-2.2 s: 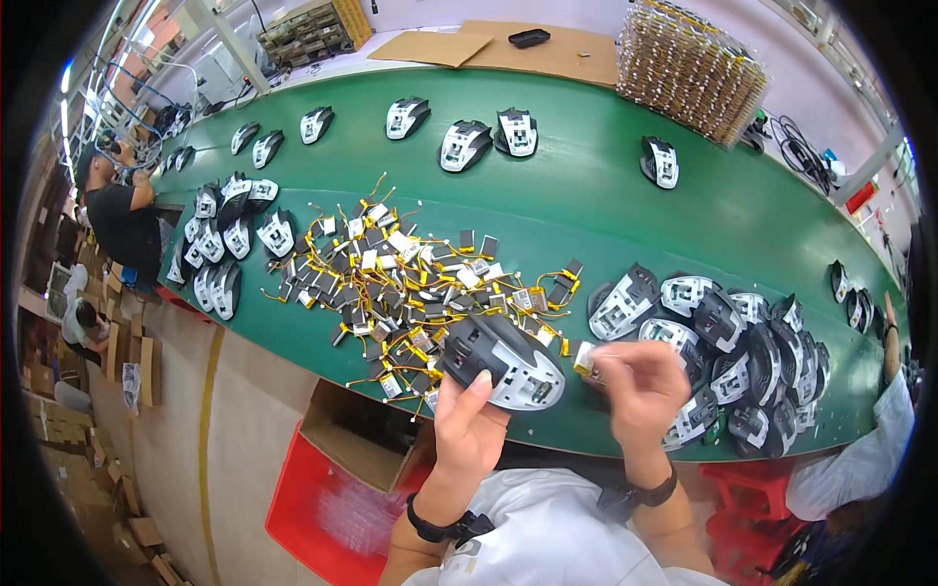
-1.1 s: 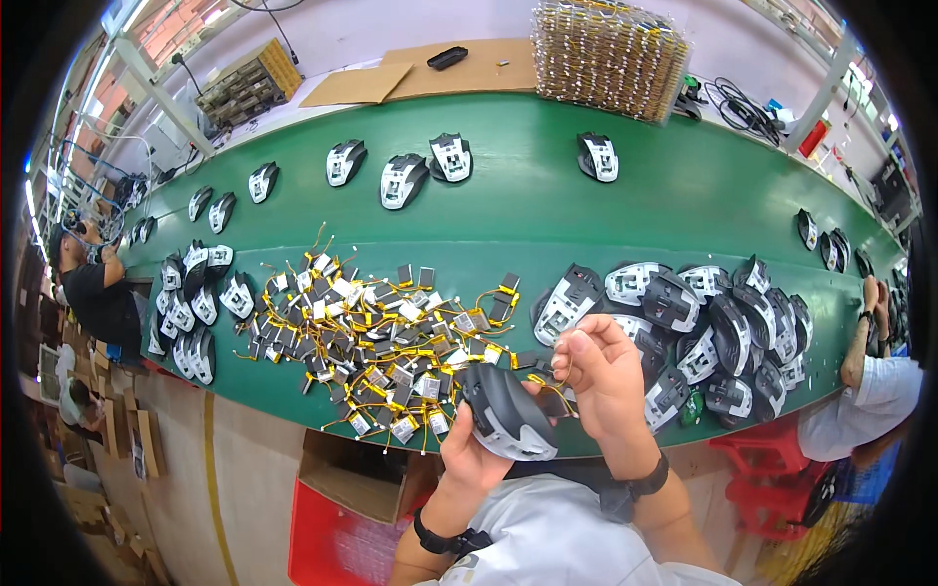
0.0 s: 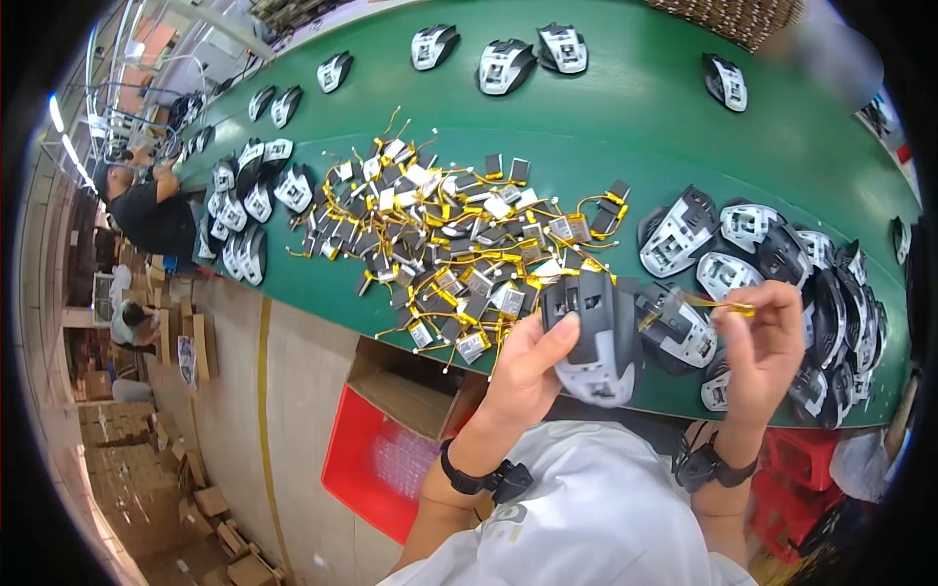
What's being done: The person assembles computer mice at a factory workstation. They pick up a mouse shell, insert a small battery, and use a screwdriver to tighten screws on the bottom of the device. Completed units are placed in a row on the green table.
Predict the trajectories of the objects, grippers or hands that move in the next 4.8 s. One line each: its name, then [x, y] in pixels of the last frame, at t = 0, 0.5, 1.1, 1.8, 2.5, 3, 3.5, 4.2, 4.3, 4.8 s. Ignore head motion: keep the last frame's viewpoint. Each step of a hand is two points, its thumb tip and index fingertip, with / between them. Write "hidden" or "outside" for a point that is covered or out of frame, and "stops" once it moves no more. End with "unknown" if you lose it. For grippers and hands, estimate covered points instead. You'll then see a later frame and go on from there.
black and silver mouse shell: [592, 337] [573, 281] [605, 280] [619, 310] [611, 320] [616, 326] [609, 318] [614, 338] [615, 340] [619, 356]
small battery with yellow wires: [655, 309] [674, 387] hidden hidden hidden hidden hidden hidden hidden hidden
left hand: [565, 323]/[591, 302] [517, 259]/[574, 231] [603, 305]/[597, 221] [547, 265]/[614, 224] [538, 270]/[628, 244] [564, 269]/[640, 258] [548, 270]/[629, 255] [521, 345]/[625, 244] [517, 361]/[625, 248] [524, 387]/[626, 261]
right hand: [727, 318]/[745, 288] [646, 386]/[655, 385] [668, 346]/[670, 334] [695, 361]/[693, 355] [661, 388]/[673, 366] [676, 397]/[668, 370] [654, 410]/[650, 396] [638, 395]/[618, 397] [634, 397]/[613, 392] [630, 403]/[609, 393]

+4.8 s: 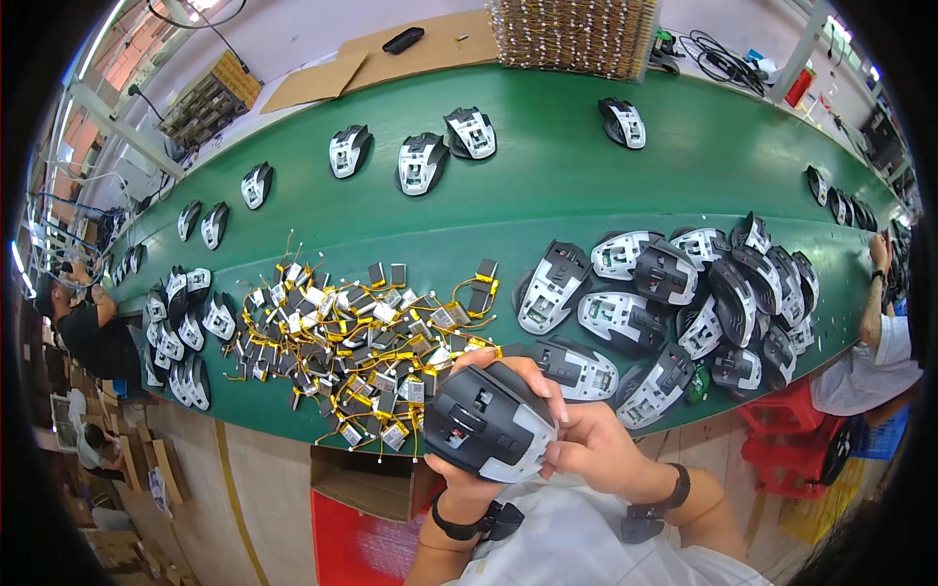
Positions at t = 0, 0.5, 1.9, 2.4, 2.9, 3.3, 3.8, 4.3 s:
black and silver mouse shell: [490, 422] [496, 394] [503, 383] [492, 381] [482, 380] [467, 377] [484, 379] [529, 381]
small battery with yellow wires: hidden [596, 401] [552, 406] [536, 402] [534, 391] [523, 390] [535, 399] [569, 406]
left hand: [413, 463]/[482, 341] [408, 396]/[482, 313] [443, 354]/[518, 315] [432, 356]/[499, 314] [424, 358]/[494, 313] [411, 360]/[474, 306] [423, 356]/[494, 302] [455, 358]/[516, 297]
right hand: [539, 449]/[520, 445] [599, 413]/[590, 383] [548, 416]/[563, 393] [540, 422]/[536, 403] [555, 422]/[539, 399] [552, 428]/[529, 409] [573, 427]/[546, 415] [576, 396]/[552, 363]

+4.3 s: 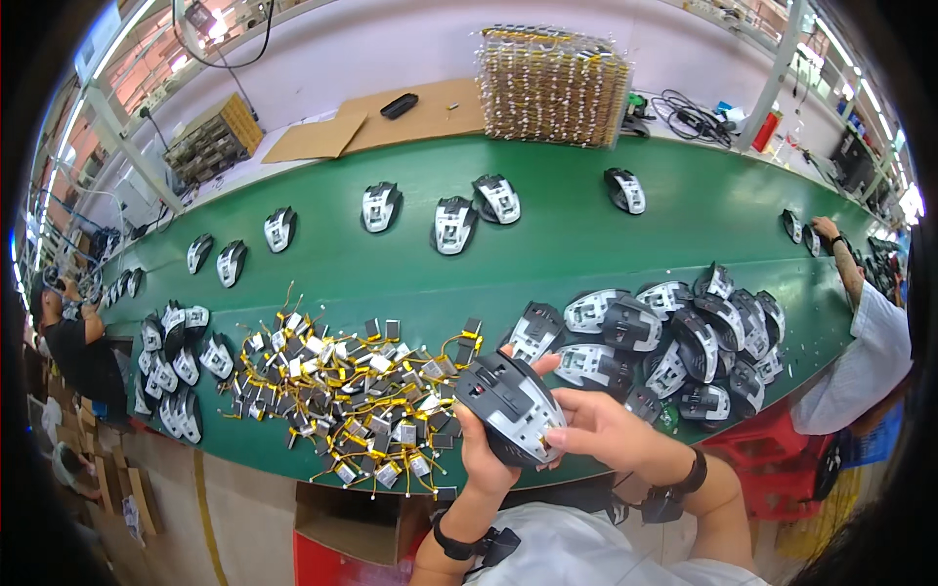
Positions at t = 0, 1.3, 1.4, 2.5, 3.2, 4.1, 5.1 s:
black and silver mouse shell: [510, 409] [650, 258] stops
black and silver mouse shell: [624, 190] [418, 432] [411, 445] [373, 451] [449, 443] [429, 438] [424, 441]
small battery with yellow wires: hidden hidden hidden [497, 431] hidden [544, 490] [527, 466]
left hand: [445, 401]/[496, 350] [448, 460]/[433, 402] [449, 459]/[435, 399] [372, 455]/[417, 399] [432, 434]/[452, 382] [402, 452]/[430, 384] [412, 478]/[419, 384]
right hand: [551, 430]/[529, 405] [479, 432]/[434, 378] [468, 470]/[425, 418] [499, 426]/[496, 417] [537, 476]/[525, 465] [523, 486]/[503, 455] [520, 476]/[511, 471]

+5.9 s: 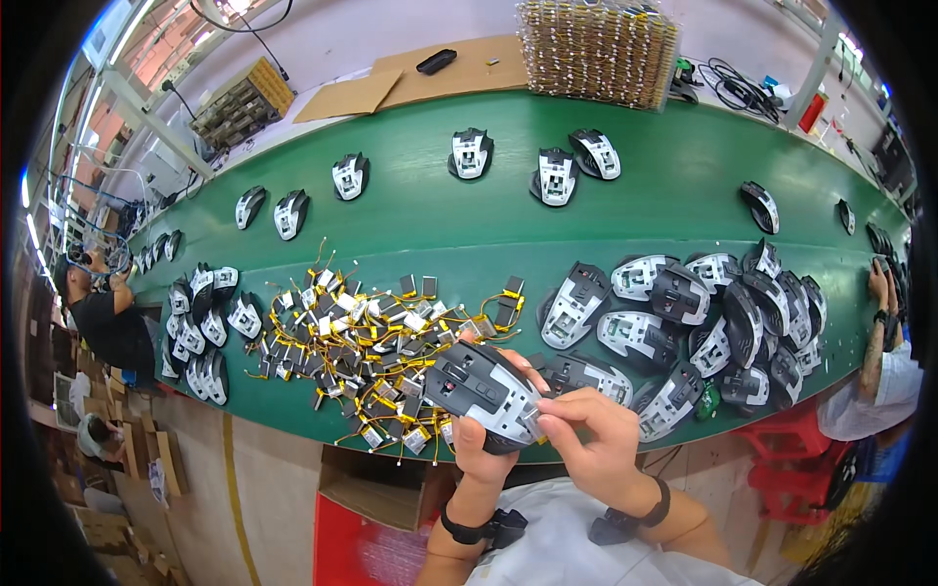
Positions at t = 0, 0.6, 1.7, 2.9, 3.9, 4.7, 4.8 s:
black and silver mouse shell: [485, 394] [501, 389] [518, 383] [520, 382] [537, 384] [711, 159] [729, 172]
small battery with yellow wires: [533, 420] [535, 428] [550, 412] [549, 421] [570, 420] [726, 176] hidden
left hand: [459, 424]/[470, 332] [466, 385]/[512, 337] [475, 377]/[520, 332] [467, 383]/[525, 317] [493, 386]/[546, 321] [498, 416]/[496, 343] [497, 417]/[494, 351]
right hand: [541, 428]/[543, 404] [557, 452]/[539, 432] [568, 426]/[568, 406] [572, 431]/[556, 379] [572, 433]/[550, 412] [728, 185]/[718, 190] [738, 185]/[733, 190]

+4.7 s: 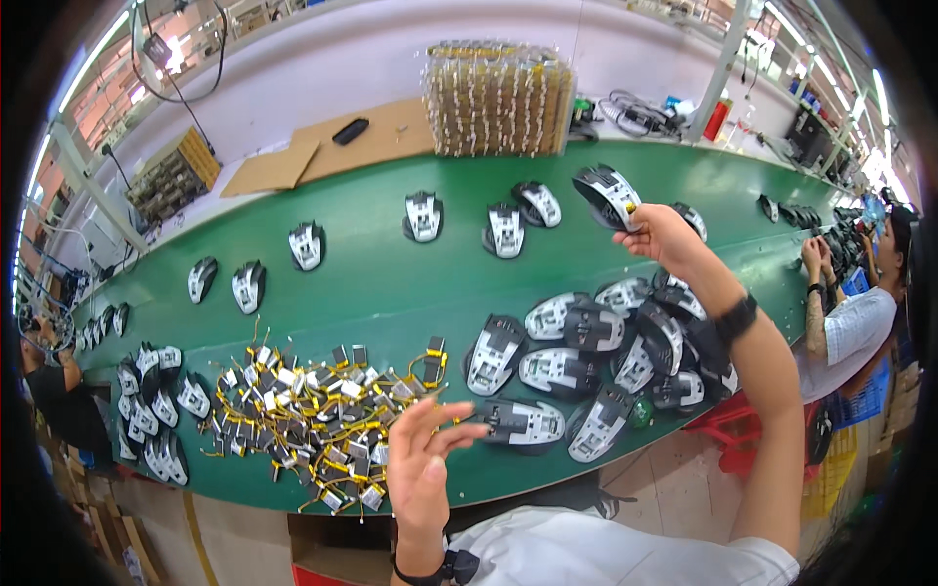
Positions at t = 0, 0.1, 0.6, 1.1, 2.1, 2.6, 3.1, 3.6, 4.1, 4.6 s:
black and silver mouse shell: [607, 198] [634, 202] [623, 243] stops
black and silver mouse shell: [536, 204] [536, 204] [540, 199] [410, 449] [393, 459] [427, 444] [438, 451] [426, 461] [427, 505] [429, 501]
small battery with yellow wires: hidden hidden hidden hidden [462, 396] [493, 421] [526, 447] [530, 451] [518, 447] [510, 447]
left hand: [439, 460]/[426, 398] [439, 461]/[426, 405] [420, 470]/[417, 434] [395, 463]/[389, 407] [355, 474]/[379, 413] [370, 439]/[430, 399] [377, 441]/[435, 405] [393, 486]/[410, 406] [471, 532]/[380, 471] [470, 524]/[389, 460]
right hand: [629, 216]/[621, 222] [642, 212]/[639, 217] [535, 212]/[545, 187] [449, 476]/[403, 429] [456, 371]/[449, 377] [488, 464]/[485, 457] [493, 455]/[486, 445] [491, 468]/[493, 457] [478, 472]/[488, 462] [472, 465]/[482, 456]

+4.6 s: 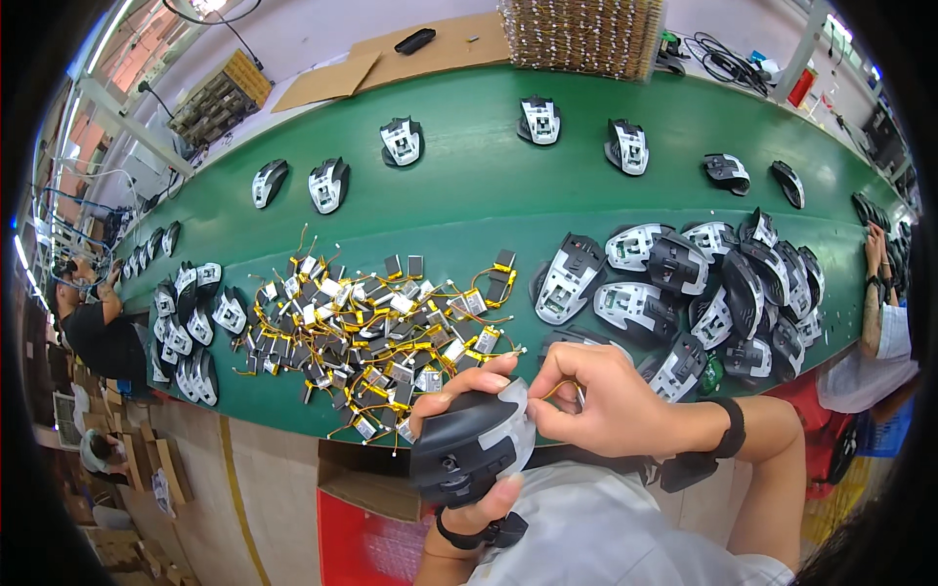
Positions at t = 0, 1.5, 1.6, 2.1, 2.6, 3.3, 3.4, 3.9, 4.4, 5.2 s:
black and silver mouse shell: [472, 444] [467, 400] [464, 398] [488, 393] [495, 375] [494, 375] [496, 377] [512, 385] [504, 379] [506, 377]
small battery with yellow wires: [579, 394] [568, 410] [593, 397] [596, 354] [584, 395] [547, 395] [541, 398] [551, 414] [541, 407] [540, 397]
left hand: [521, 486]/[434, 396] [439, 435]/[445, 325] [440, 430]/[442, 322] [463, 414]/[481, 323] [453, 383]/[500, 317] [446, 362]/[511, 324] [449, 366]/[514, 321] [487, 382]/[535, 328] [459, 366]/[519, 323] [452, 361]/[516, 323]
right hand: [532, 410]/[544, 400] [568, 406]/[546, 379] [581, 406]/[560, 366] [593, 386]/[609, 389] [563, 417]/[584, 406] [593, 412]/[570, 386] [589, 415]/[566, 390] [572, 419]/[580, 407] [575, 412]/[557, 399] [590, 422]/[567, 407]

